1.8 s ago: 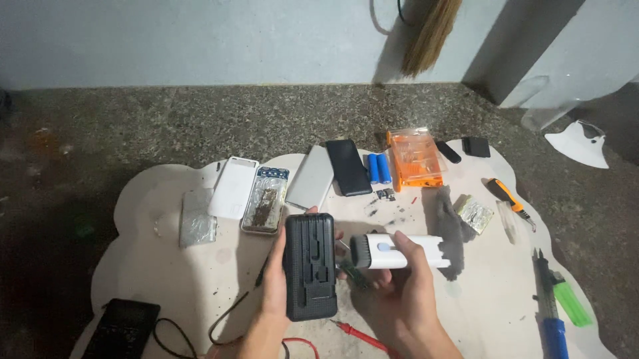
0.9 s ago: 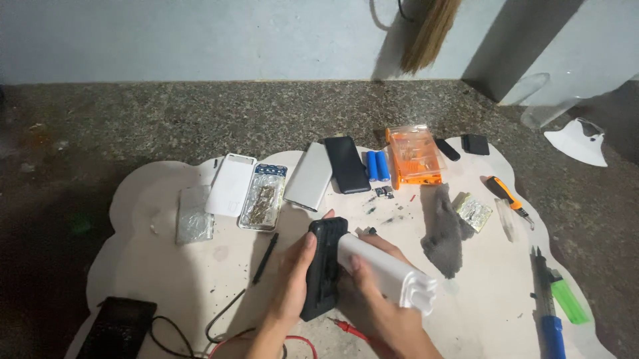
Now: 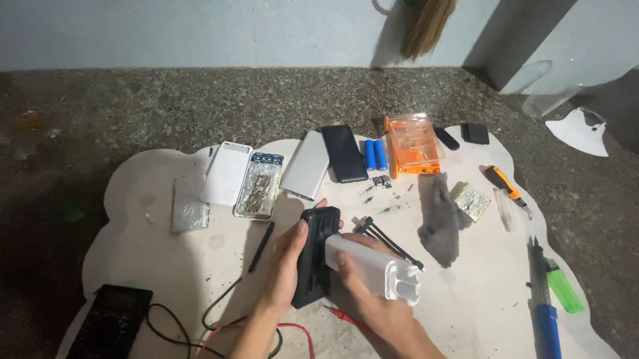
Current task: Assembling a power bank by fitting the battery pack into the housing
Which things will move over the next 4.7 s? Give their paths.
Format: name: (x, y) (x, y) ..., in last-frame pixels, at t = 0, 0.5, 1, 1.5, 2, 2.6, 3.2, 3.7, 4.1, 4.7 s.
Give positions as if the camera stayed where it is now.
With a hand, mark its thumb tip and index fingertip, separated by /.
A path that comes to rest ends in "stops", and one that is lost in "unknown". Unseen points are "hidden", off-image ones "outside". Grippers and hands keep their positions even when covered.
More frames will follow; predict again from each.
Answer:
white cleaning brush: (369, 267) (377, 260) (375, 265) (374, 258) (383, 256) (378, 263) (376, 259) (367, 263) (364, 265) (367, 260)
left hand: (302, 223)/(326, 203) (286, 217)/(313, 195) (311, 231)/(318, 201) (322, 235)/(324, 207) (304, 226)/(322, 206) (303, 226)/(328, 209) (296, 221)/(323, 205) (290, 218)/(320, 201) stops
right hand: (341, 259)/(344, 241) (350, 252)/(348, 244) (348, 257)/(351, 236) (352, 250)/(352, 235) (357, 245)/(357, 228) (351, 250)/(357, 233) (351, 248)/(356, 231) (342, 254)/(342, 241) stops

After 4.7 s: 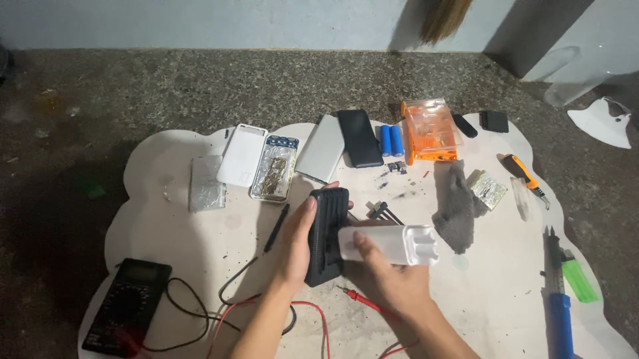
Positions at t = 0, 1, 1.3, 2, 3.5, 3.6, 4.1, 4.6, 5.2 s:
black power bank with cable grooves: (326, 236) (327, 236) (321, 233) (322, 234) (317, 233) (318, 232) (313, 228) (316, 231) (319, 230)
white cleaning brush: (384, 244) (391, 238) (380, 251) (384, 244) (375, 252) (375, 253) (389, 240) (389, 238) (382, 245)
left hand: (311, 198)/(338, 185) (312, 200)/(339, 184) (304, 197)/(331, 182) (303, 197)/(332, 182) (300, 197)/(326, 182) (299, 195)/(326, 182) (285, 191)/(318, 177) (288, 192)/(322, 180) (296, 195)/(327, 182)
right hand: (359, 237)/(359, 225) (364, 231)/(370, 210) (354, 243)/(351, 231) (359, 240)/(365, 217) (351, 249)/(352, 249) (350, 250)/(347, 249) (365, 232)/(369, 218) (371, 231)/(372, 220) (356, 238)/(360, 219)

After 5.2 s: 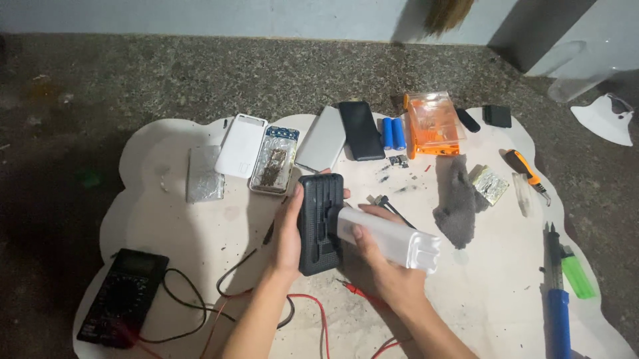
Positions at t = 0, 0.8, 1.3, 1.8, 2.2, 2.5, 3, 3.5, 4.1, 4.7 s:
black power bank with cable grooves: (321, 223) (326, 227) (338, 236) (331, 232) (338, 227) (340, 228) (338, 229) (342, 231) (336, 229) (331, 236)
white cleaning brush: (384, 238) (384, 244) (408, 239) (393, 249) (440, 223) (428, 227) (424, 231) (429, 228) (408, 243) (411, 249)
left hand: (298, 187)/(329, 174) (310, 192)/(337, 176) (334, 204)/(355, 189) (325, 199)/(350, 186) (354, 259)/(356, 198) (363, 262)/(358, 198) (363, 265)/(357, 201) (347, 269)/(348, 201) (334, 256)/(344, 194) (333, 246)/(348, 200)
right hand: (358, 231)/(362, 213) (357, 235)/(360, 218) (378, 228)/(388, 206) (366, 236)/(366, 224) (426, 212)/(409, 205) (414, 216)/(404, 215) (404, 223)/(403, 224) (415, 219)/(400, 208) (383, 237)/(376, 222) (379, 244)/(375, 225)

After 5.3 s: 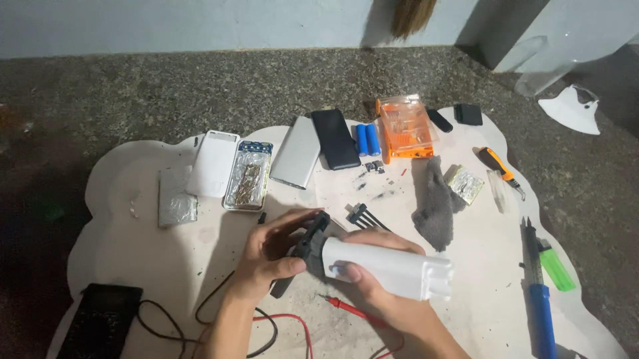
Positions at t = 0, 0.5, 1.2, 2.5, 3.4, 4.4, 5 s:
black power bank with cable grooves: (301, 251) (301, 253) (297, 255) (295, 245) (280, 238) (288, 243) (294, 248)
white cleaning brush: (380, 268) (378, 268) (387, 265) (347, 273) (350, 260) (343, 271) (366, 261)
left hand: (301, 264)/(319, 214) (301, 264)/(319, 214) (298, 262)/(316, 217) (279, 211)/(318, 208) (248, 204)/(300, 200) (266, 214)/(272, 176) (266, 212)/(298, 187)
right hand: (347, 267)/(344, 246) (344, 267)/(342, 247) (353, 262)/(352, 234) (315, 272)/(316, 253) (324, 258)/(325, 243) (310, 264)/(314, 244) (335, 249)/(341, 227)

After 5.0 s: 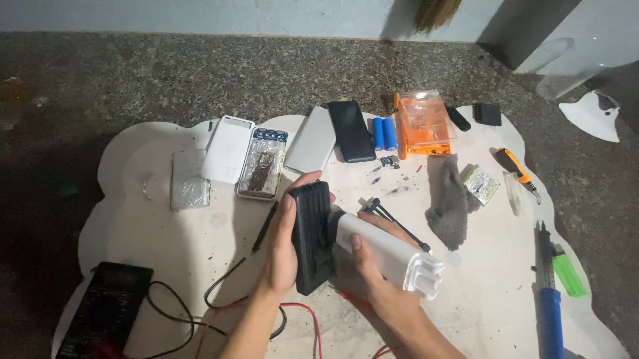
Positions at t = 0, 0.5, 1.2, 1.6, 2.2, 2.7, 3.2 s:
black power bank with cable grooves: (313, 237) (321, 240) (324, 246) (320, 243) (315, 241) (330, 249) (319, 241)
white cleaning brush: (384, 254) (378, 256) (410, 244) (383, 251) (393, 250) (401, 248) (381, 257)
left hand: (288, 199)/(318, 176) (306, 205)/(334, 184) (303, 201)/(340, 190) (301, 201)/(334, 184) (286, 195)/(327, 179) (320, 209)/(348, 193) (302, 202)/(333, 185)
right hand: (355, 240)/(360, 219) (346, 243)/(348, 224) (389, 229)/(387, 212) (356, 240)/(354, 222) (364, 237)/(365, 222) (372, 233)/(376, 214) (350, 245)/(348, 229)

